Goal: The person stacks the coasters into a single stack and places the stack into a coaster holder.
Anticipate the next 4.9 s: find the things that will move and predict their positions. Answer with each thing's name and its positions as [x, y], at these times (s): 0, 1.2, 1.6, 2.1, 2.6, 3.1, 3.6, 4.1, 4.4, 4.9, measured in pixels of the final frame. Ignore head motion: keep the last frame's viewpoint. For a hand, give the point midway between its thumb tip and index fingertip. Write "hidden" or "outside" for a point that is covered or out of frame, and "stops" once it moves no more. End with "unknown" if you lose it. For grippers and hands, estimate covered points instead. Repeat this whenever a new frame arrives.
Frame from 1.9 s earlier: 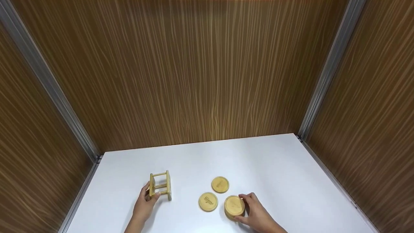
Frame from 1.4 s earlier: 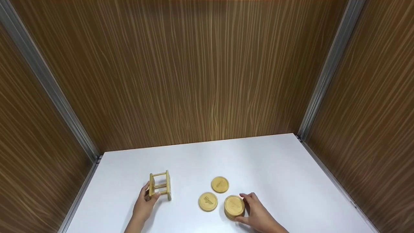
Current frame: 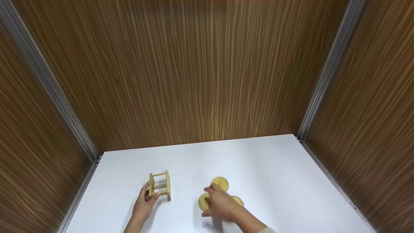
round bamboo coaster: [205, 202] [204, 202] [205, 202] [205, 201] [207, 201] [209, 202] [218, 204] [226, 204] [231, 203] [233, 204]
right hand: [206, 200] [210, 201] [211, 201] [210, 199] [210, 199] [212, 200] [221, 203] [229, 202] [232, 201] [235, 202]

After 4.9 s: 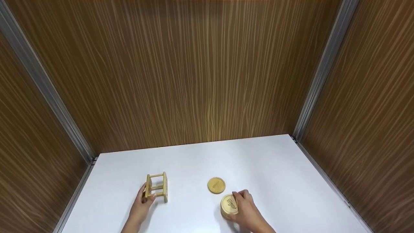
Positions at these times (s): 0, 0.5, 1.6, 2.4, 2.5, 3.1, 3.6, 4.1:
right hand: [232, 202] [232, 202] [232, 195] [230, 175] [230, 176] [225, 182] stops

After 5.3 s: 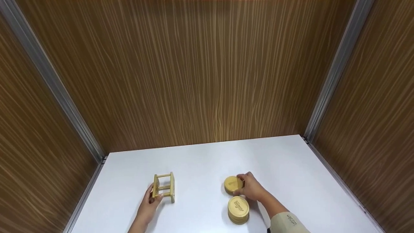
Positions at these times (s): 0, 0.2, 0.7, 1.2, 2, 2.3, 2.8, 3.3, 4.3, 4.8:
round bamboo coaster: [234, 184] [235, 185] [236, 185] [236, 191] [239, 202] stops
left hand: [162, 185] [162, 185] [162, 185] [162, 186] [162, 186] [162, 186] [162, 186] [162, 186] [152, 187] [169, 184]
right hand: [238, 183] [240, 184] [242, 184] [241, 190] [244, 201] [244, 204] [244, 205] [244, 205] [244, 205] [247, 201]

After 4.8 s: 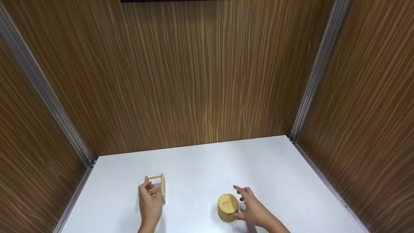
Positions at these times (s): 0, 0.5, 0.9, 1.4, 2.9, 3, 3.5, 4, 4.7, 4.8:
round bamboo coaster: [228, 203] [228, 203] [228, 203] [229, 203] [221, 202] [220, 202] [218, 202] [216, 202] stops
stack of bamboo coasters: [228, 208] [228, 208] [228, 208] [229, 207] [224, 205] [224, 205] [222, 204] [221, 203] stops
left hand: [158, 185] [202, 194] [222, 201] [234, 203] [227, 201] [227, 200] [225, 200] [223, 199] [222, 196] [222, 196]
right hand: [235, 200] [237, 206] [234, 210] [231, 210] [230, 209] [231, 208] [230, 205] [229, 203] [228, 198] [229, 197]

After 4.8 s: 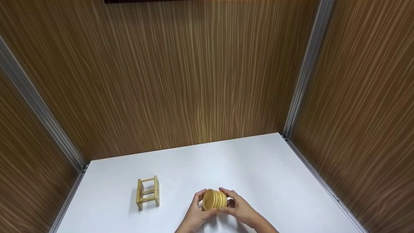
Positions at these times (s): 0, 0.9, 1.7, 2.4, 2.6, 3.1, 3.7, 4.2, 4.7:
round bamboo coaster: [208, 199] [201, 197] [190, 193] [178, 192] [175, 192] [162, 187] [138, 183] [139, 185] [139, 188]
stack of bamboo coasters: [215, 200] [207, 198] [197, 193] [186, 191] [183, 192] [169, 187] [146, 182] [146, 184] [147, 188]
left hand: [216, 195] [206, 194] [196, 189] [184, 188] [181, 189] [169, 185] [147, 180] [147, 181] [148, 185]
right hand: [222, 197] [215, 195] [202, 191] [190, 188] [187, 189] [174, 184] [151, 180] [150, 183] [151, 186]

